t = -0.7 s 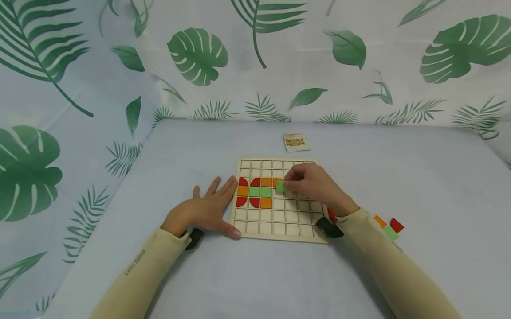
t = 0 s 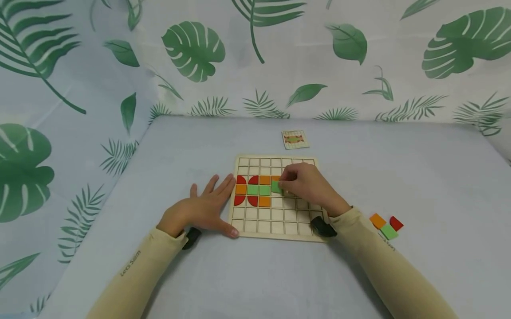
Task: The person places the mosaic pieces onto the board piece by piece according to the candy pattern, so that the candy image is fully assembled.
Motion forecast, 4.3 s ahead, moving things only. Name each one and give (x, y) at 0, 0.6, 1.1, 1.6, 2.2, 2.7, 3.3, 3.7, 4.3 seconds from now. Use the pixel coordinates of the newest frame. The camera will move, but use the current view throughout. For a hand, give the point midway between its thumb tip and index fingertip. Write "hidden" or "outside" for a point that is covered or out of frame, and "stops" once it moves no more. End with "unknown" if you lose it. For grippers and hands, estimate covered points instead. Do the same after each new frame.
orange square tile: (348, 217) (348, 217) (348, 217) (348, 217) (348, 217) (348, 217) (344, 198) (343, 193) (339, 182)
right hand: (288, 186) (289, 189) (288, 190) (293, 187) (324, 187) (337, 194) (343, 191) (350, 196) (346, 180)

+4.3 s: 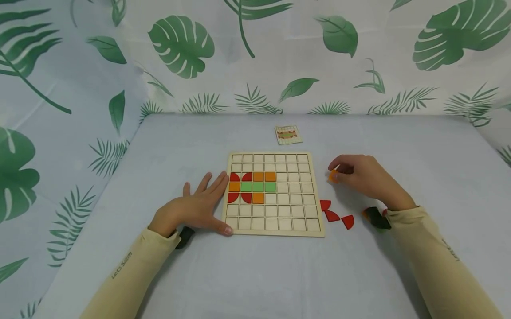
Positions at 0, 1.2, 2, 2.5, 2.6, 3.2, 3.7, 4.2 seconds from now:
orange square tile: (332, 176) (289, 184) (272, 196) stops
right hand: (339, 174) (301, 181) (285, 194) (282, 195) (282, 194) (284, 193) (297, 194) (325, 197)

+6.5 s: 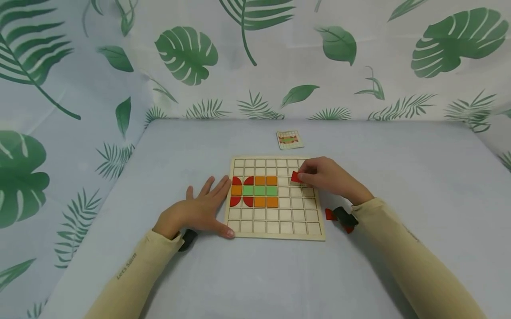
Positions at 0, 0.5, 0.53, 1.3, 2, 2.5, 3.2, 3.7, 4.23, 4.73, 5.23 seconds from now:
red quarter-circle tile: (296, 177) (286, 180) stops
light green square tile: (382, 229) (382, 229) (382, 229) (382, 229) (382, 229) (382, 229) (382, 229) (382, 229) (385, 223) (387, 225) (375, 205)
right hand: (307, 178) (297, 180) (297, 180) (295, 180) (307, 183) (330, 200) (361, 204) (376, 218) (388, 226) (390, 228) (377, 203)

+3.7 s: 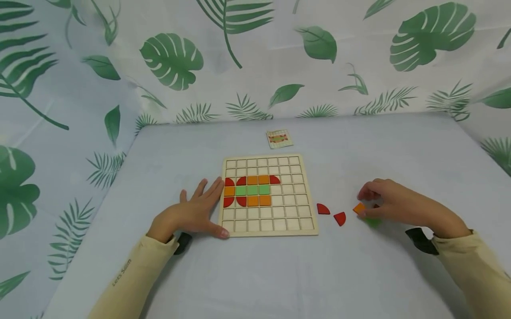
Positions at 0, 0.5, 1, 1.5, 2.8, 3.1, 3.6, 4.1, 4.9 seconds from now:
light green square tile: (373, 222) (374, 213) (377, 215) (364, 196) (280, 186) (276, 189) stops
right hand: (366, 209) (378, 216) (380, 218) (366, 195) (292, 184) (288, 186) (287, 189) (293, 191) (319, 201)

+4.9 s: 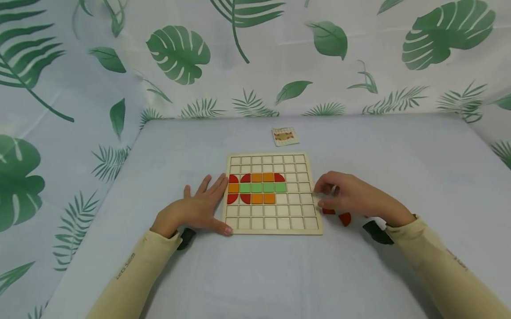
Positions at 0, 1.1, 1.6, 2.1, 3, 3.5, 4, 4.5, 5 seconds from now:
red quarter-circle tile: (328, 210) (324, 191) (312, 189) (289, 195) (281, 198) stops
right hand: (324, 200) (334, 193) (322, 191) (301, 195) (294, 197) (295, 197) (319, 200) (348, 213) (350, 219)

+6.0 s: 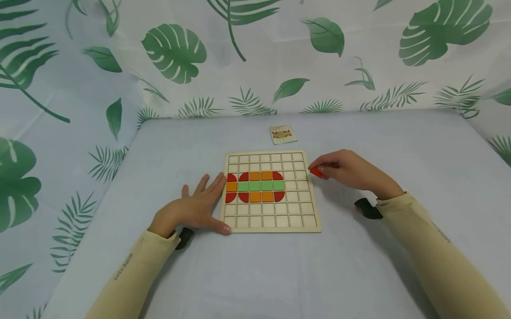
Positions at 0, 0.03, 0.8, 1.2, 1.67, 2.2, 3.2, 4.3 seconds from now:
red quarter-circle tile: (317, 172) (315, 171) (292, 174) stops
orange square tile: hidden hidden hidden hidden hidden hidden (364, 208) (352, 193)
right hand: (324, 170) (322, 169) (300, 172) (297, 173) (296, 175) (302, 172) (334, 180) (359, 195)

